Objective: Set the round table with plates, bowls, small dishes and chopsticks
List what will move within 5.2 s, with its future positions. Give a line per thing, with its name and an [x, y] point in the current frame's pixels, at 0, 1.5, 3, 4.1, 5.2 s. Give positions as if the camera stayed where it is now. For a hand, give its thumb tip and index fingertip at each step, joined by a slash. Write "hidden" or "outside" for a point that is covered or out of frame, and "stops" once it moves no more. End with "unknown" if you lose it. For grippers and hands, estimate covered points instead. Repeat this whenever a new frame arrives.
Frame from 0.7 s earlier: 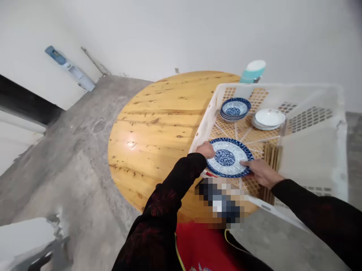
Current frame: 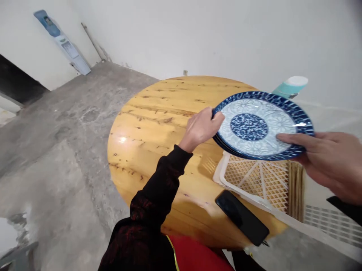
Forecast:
blue and white patterned plate: [257, 126] [190, 124] hidden [163, 168] [158, 178]

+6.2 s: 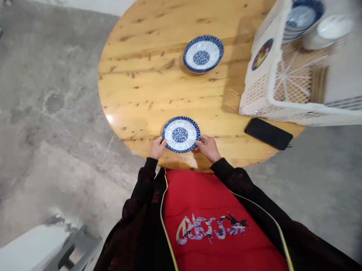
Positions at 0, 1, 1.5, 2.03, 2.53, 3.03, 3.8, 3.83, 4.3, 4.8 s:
blue and white patterned plate: [203, 54] [203, 54] [203, 54] [203, 54] [203, 54] [199, 53] [206, 50] [206, 49] [165, 82] [116, 124]
left hand: [167, 141]/[161, 146] [167, 139]/[161, 144] [165, 139]/[161, 144] [163, 140]/[160, 145] [156, 101]/[158, 106] [180, 60]/[179, 61] [180, 60]/[182, 58] [180, 59]/[182, 57] [148, 83]/[146, 81] [111, 119]/[110, 118]
right hand: [194, 143]/[193, 143] [192, 142]/[191, 143] [191, 142]/[190, 144] [189, 141]/[188, 145] [210, 108]/[209, 110] [213, 62]/[214, 65] [217, 62]/[220, 59] [217, 62]/[221, 58] [181, 93]/[187, 89] [135, 132]/[140, 132]

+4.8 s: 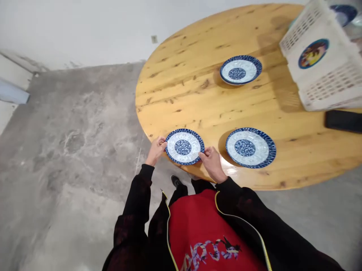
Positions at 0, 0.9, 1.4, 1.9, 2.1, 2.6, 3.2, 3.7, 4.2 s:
blue and white patterned plate: [184, 147] [176, 119] [174, 115] [175, 114] [176, 115] [169, 110] [165, 110] [163, 108] [164, 106]
left hand: [168, 143]/[167, 142] [162, 116]/[163, 115] [166, 111]/[165, 112] [167, 111]/[164, 113] [167, 112]/[165, 113] [161, 107]/[160, 108] [159, 108]/[157, 108] [159, 107]/[156, 108] [159, 104]/[158, 106]
right hand: [197, 152]/[203, 151] [182, 133]/[188, 133] [182, 131]/[185, 131] [182, 131]/[182, 131] [181, 131]/[180, 131] unknown

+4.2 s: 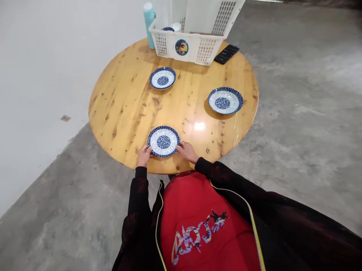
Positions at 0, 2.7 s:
blue and white patterned plate: [163, 78] [147, 103]
left hand: [152, 146]/[152, 149] [133, 109]/[130, 106]
right hand: [177, 147]/[178, 150] [155, 109]/[161, 106]

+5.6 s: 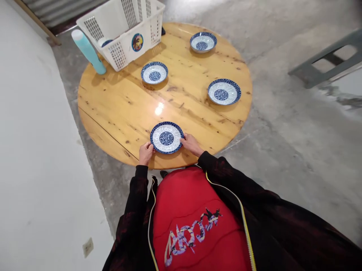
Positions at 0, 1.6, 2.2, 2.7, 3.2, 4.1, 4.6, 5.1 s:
left hand: [153, 145]/[155, 145] [151, 145]/[152, 146] [148, 144]/[149, 147] [144, 142]/[144, 145] [143, 137]/[142, 141] [143, 134]/[143, 138] [144, 129]/[144, 133] [140, 123]/[142, 125]

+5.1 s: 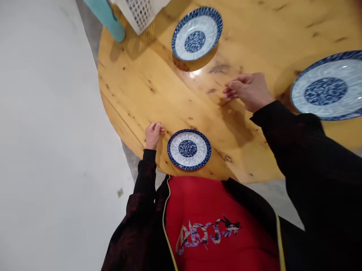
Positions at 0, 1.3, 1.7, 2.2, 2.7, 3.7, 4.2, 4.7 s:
blue and white patterned plate: [196, 35] [164, 88] [126, 103] [122, 98] [121, 97] [124, 98] [121, 96] [121, 96]
left hand: [159, 124]/[161, 125] [157, 103]/[158, 104] [126, 114]/[126, 116] [122, 107]/[123, 109] [121, 107]/[122, 109] [121, 107]/[122, 111] [116, 119]/[118, 121] [123, 123]/[127, 126]
right hand: [227, 87]/[225, 89] [183, 92]/[182, 94] [143, 105]/[142, 107] [139, 102]/[137, 104] [138, 101]/[136, 103] [142, 95]/[142, 98] unknown

